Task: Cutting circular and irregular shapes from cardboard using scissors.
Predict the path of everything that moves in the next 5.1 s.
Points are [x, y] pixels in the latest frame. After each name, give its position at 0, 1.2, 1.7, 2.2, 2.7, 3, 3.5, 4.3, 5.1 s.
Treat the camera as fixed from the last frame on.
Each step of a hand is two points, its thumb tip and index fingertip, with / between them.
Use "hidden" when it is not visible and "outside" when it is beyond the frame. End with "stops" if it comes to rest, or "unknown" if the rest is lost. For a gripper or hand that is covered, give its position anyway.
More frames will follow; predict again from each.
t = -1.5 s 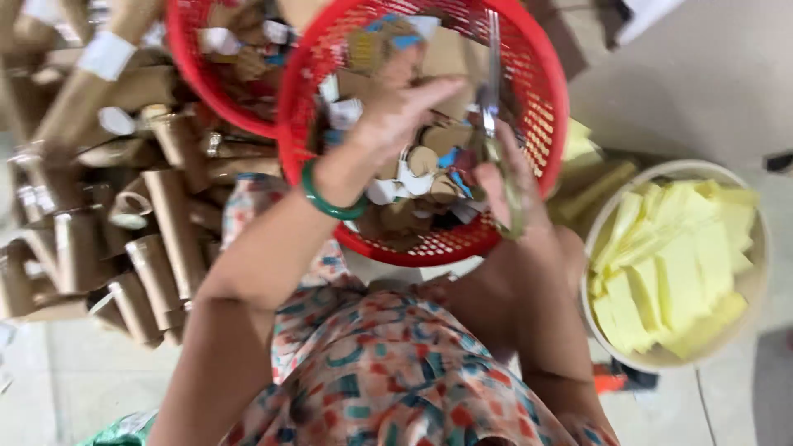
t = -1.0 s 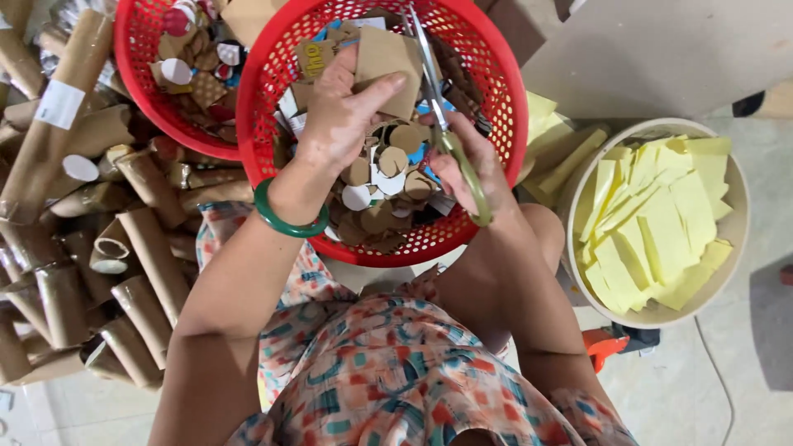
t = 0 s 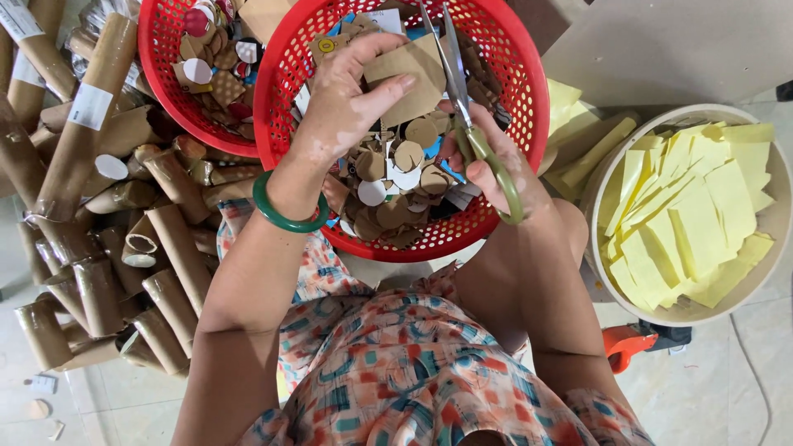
green-handled scissors: [465, 121] [461, 123] [457, 129] [451, 132] [455, 123] [456, 111] [464, 108] [461, 115] [462, 105]
brown cardboard piece: [406, 79] hidden [399, 82] [397, 85] [401, 64] [411, 59] [416, 41] [405, 50] [403, 50]
right hand: [476, 175]/[444, 106] [463, 166]/[441, 124] [448, 163]/[439, 132] [453, 173]/[430, 120] [446, 166]/[435, 120] [458, 169]/[446, 101] [456, 154]/[443, 92] [458, 160]/[437, 113] [457, 157]/[446, 109]

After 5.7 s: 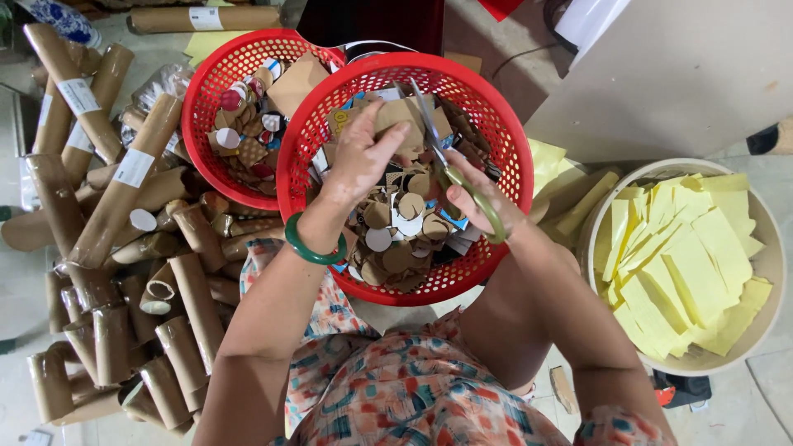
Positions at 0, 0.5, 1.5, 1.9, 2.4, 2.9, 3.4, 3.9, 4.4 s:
green-handled scissors: [441, 157] [449, 165] [449, 160] [448, 160] [454, 162] [456, 168] [464, 167] [484, 177] [482, 173]
brown cardboard piece: [399, 126] [396, 134] [402, 130] [409, 132] [403, 130] [404, 139] [408, 144] hidden hidden
left hand: [403, 122]/[404, 101] [405, 132]/[409, 108] [406, 131]/[408, 122] [411, 131]/[413, 122] [403, 123]/[405, 121] [406, 129]/[405, 128] [410, 136]/[407, 136] [403, 157]/[399, 146] [406, 150]/[401, 147]
right hand: [445, 192]/[432, 152] [459, 206]/[434, 167] [452, 186]/[435, 170] [462, 189]/[430, 159] [452, 197]/[439, 165] [455, 202]/[443, 171] [452, 202]/[454, 170] [483, 195]/[467, 182] [474, 200]/[469, 176]

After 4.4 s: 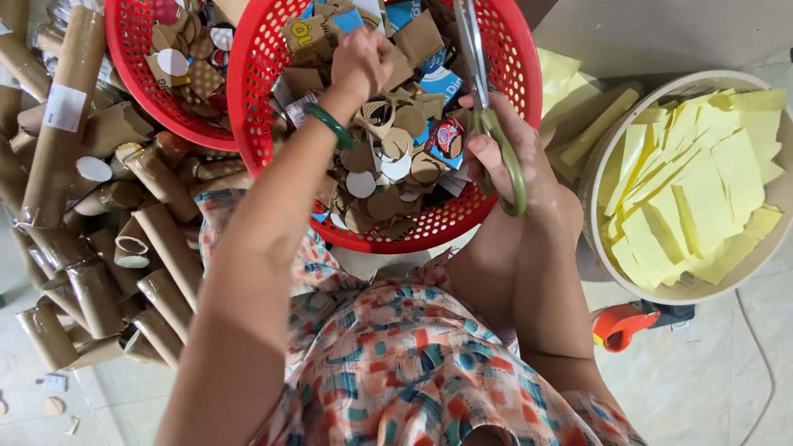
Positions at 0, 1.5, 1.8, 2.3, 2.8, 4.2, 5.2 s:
green-handled scissors: [481, 102] [447, 113] [445, 116] [445, 116] [440, 114] [442, 119] [441, 126]
brown cardboard piece: hidden [382, 51] [394, 68] [391, 64] [390, 57] [394, 70] [385, 72]
left hand: [385, 63]/[379, 58] [386, 45]/[393, 29] [399, 59]/[406, 55] [401, 62]/[408, 54] [401, 55]/[401, 37] [406, 78]/[407, 51] [392, 89]/[402, 65]
right hand: [469, 139]/[463, 103] [452, 167]/[429, 104] [443, 176]/[429, 95] [444, 168]/[428, 114] [429, 160]/[425, 107] [438, 175]/[424, 108] [440, 179]/[422, 118]

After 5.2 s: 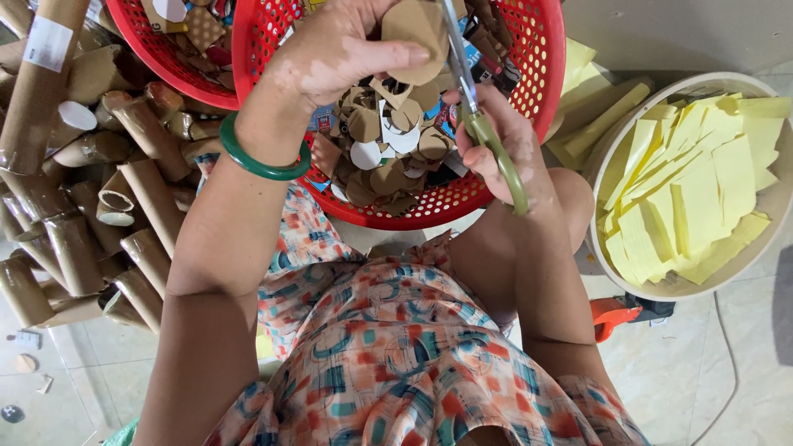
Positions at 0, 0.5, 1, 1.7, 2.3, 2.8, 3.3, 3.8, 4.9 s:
green-handled scissors: [472, 105] [478, 100] [478, 97] [509, 90] [529, 104] [501, 93] [451, 102] [452, 114] [457, 116]
creased brown cardboard piece: hidden hidden hidden hidden hidden [400, 8] [405, 53] [404, 66] [401, 51]
left hand: [420, 61]/[434, 34] [427, 52]/[437, 35] [425, 54]/[437, 30] [399, 64]/[389, 39] [393, 38]/[414, 17] [393, 15]/outside [410, 56]/[401, 23] [410, 66]/[405, 28] [405, 51]/[392, 0]
right hand: [470, 162]/[448, 96] [483, 159]/[453, 92] [482, 154]/[453, 95] [496, 125]/[485, 86] [517, 144]/[503, 102] [497, 141]/[475, 79] [442, 156]/[438, 87] [453, 175]/[431, 104] [455, 170]/[436, 111]

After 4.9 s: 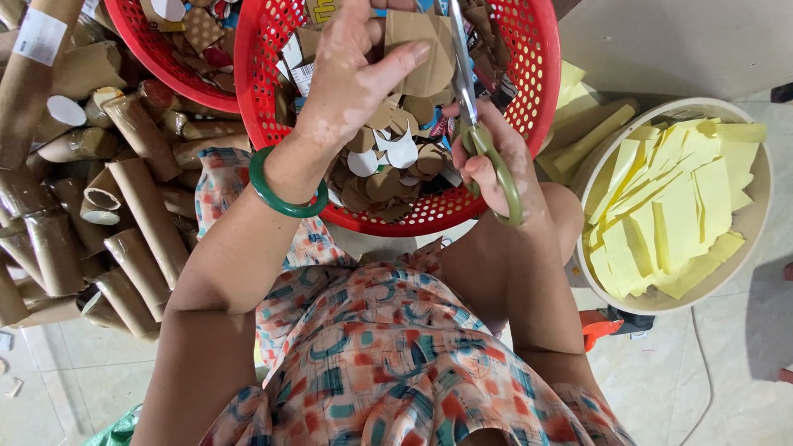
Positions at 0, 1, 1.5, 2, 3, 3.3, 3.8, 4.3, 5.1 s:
green-handled scissors: [472, 118] [470, 118] [471, 110] [476, 112] [476, 118] [476, 116] [475, 119] [475, 122] [535, 106]
creased brown cardboard piece: [420, 52] [422, 65] [420, 42] [424, 46] [422, 58] [427, 66] [425, 68] [421, 76] hidden
left hand: [423, 52]/[414, 3] [428, 54]/[408, 36] [423, 44]/[418, 18] [427, 46]/[430, 19] [425, 58]/[423, 24] [425, 56]/[422, 33] [427, 60]/[425, 36] [425, 66]/[421, 42] [362, 25]/outside
right hand: [473, 169]/[447, 113] [478, 182]/[448, 106] [467, 158]/[447, 109] [478, 162]/[454, 107] [481, 166]/[450, 115] [489, 179]/[450, 106] [479, 173]/[450, 115] [480, 174]/[447, 115] [554, 154]/[504, 98]

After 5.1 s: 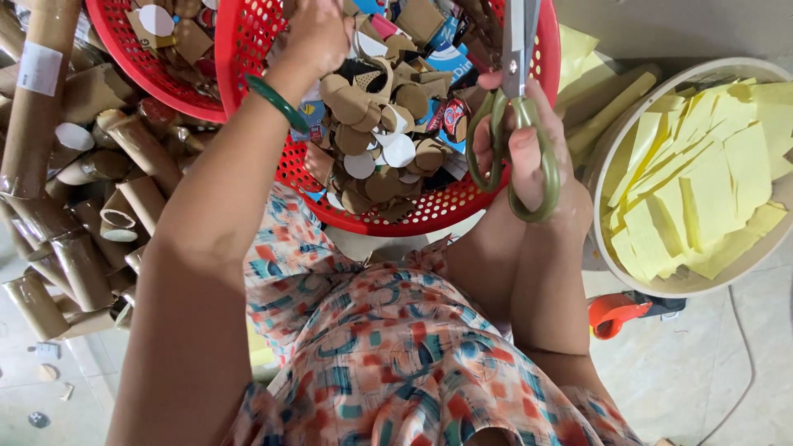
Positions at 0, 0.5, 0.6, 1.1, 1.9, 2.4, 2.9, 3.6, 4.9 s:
green-handled scissors: [513, 89] [506, 93] [505, 92] [499, 88] [496, 84] [485, 88] [475, 95] [470, 103] [471, 103]
brown cardboard square: hidden hidden hidden hidden [399, 13] outside [415, 9] [418, 28] [427, 35]
left hand: [350, 23]/outside [341, 19]/[345, 13] [339, 19]/[343, 16] [362, 40]/[354, 18] outside [375, 11]/outside [416, 33]/outside [426, 51]/outside [418, 50]/outside
right hand: [529, 139]/[486, 84] [513, 145]/[482, 86] [511, 142]/[480, 86] [495, 133]/[475, 83] [487, 131]/[472, 81] [481, 133]/[459, 86] [490, 142]/[452, 77] [462, 155]/[448, 92] [469, 165]/[449, 85]

